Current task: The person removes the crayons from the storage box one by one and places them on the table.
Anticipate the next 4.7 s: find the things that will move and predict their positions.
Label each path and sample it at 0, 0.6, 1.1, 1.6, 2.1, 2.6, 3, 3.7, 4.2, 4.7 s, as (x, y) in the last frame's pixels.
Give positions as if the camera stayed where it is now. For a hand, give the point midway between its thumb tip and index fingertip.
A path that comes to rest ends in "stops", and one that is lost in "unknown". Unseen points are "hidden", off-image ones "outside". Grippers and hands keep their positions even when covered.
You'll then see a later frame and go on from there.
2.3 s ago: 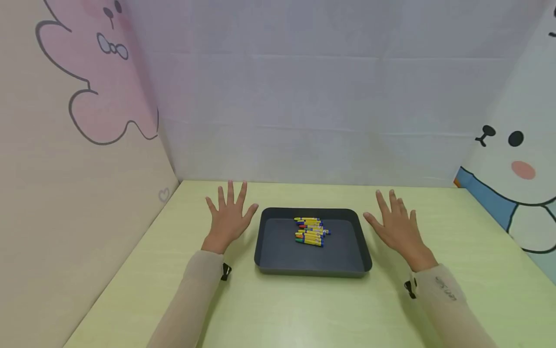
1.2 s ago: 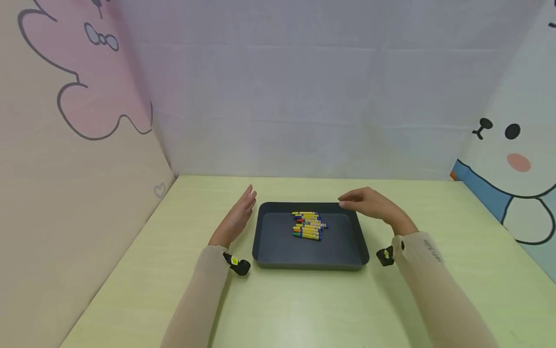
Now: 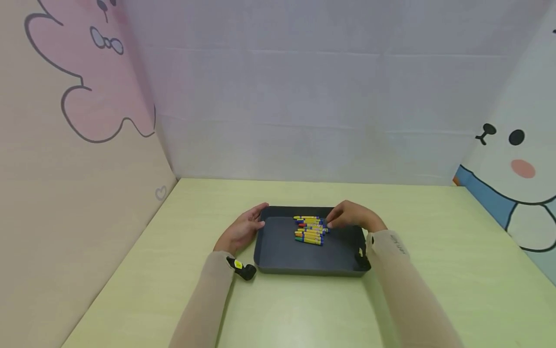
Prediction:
gray-tipped crayon: (317, 229) (317, 229) (317, 229) (317, 229) (318, 228) (317, 228) (318, 225) (328, 216) (342, 209) (361, 208)
right hand: (325, 224) (324, 229) (324, 231) (324, 231) (324, 229) (324, 228) (324, 227) (334, 218) (350, 210) (367, 210)

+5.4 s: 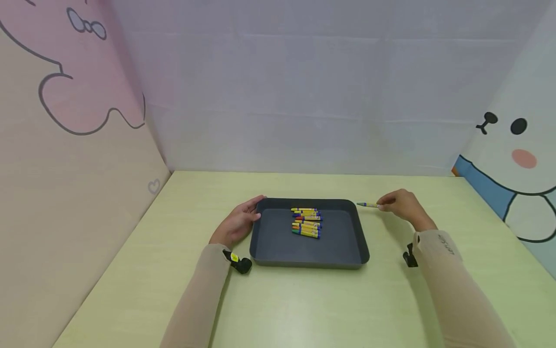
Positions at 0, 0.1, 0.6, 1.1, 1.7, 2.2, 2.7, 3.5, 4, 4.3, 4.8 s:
right hand: (377, 206) (378, 207) (380, 211) (380, 214) (380, 213) (381, 209) (372, 201) (346, 197) (331, 203) (323, 209) (314, 217)

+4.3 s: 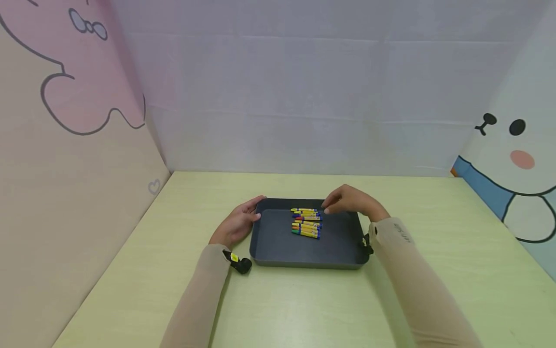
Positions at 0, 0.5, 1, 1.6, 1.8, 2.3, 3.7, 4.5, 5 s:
yellow crayon: (307, 222) (307, 222) (307, 222) (307, 222) (307, 222) (307, 222) (307, 223) (309, 218) (323, 213)
right hand: (323, 208) (315, 217) (312, 222) (312, 224) (312, 225) (312, 225) (312, 225) (315, 219) (328, 214)

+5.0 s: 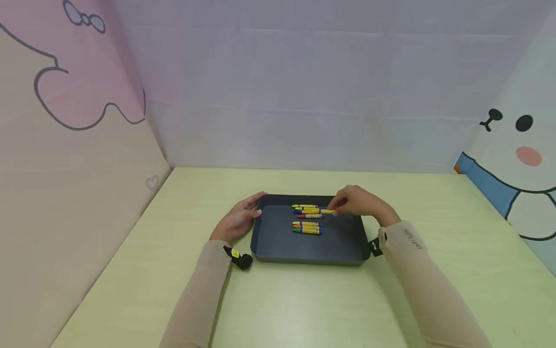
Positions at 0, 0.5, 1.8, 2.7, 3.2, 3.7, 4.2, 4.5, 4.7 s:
yellow crayon: (325, 211) (339, 211) (373, 208) (377, 212) stops
right hand: (330, 212) (344, 211) (376, 210) (383, 214) stops

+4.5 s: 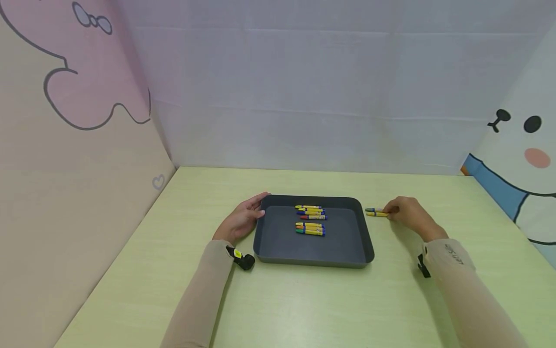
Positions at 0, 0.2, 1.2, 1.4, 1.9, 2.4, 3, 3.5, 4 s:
right hand: (384, 215) (384, 215) (373, 205) (368, 203) (353, 199) (337, 200) (323, 205) (320, 211) (318, 216)

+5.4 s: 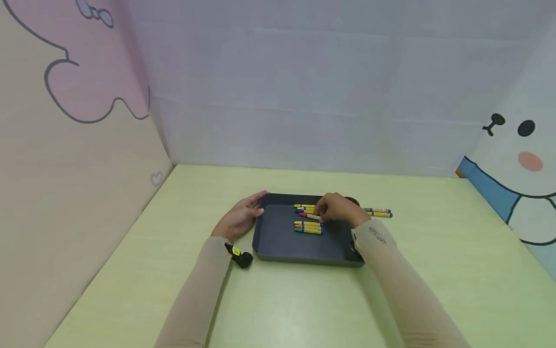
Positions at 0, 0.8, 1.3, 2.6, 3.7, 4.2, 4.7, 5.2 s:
red-tipped crayon: (311, 216) (311, 215) (316, 213) (353, 208) (376, 214) (377, 216) stops
right hand: (315, 218) (317, 216) (321, 214) (358, 211) (381, 216) stops

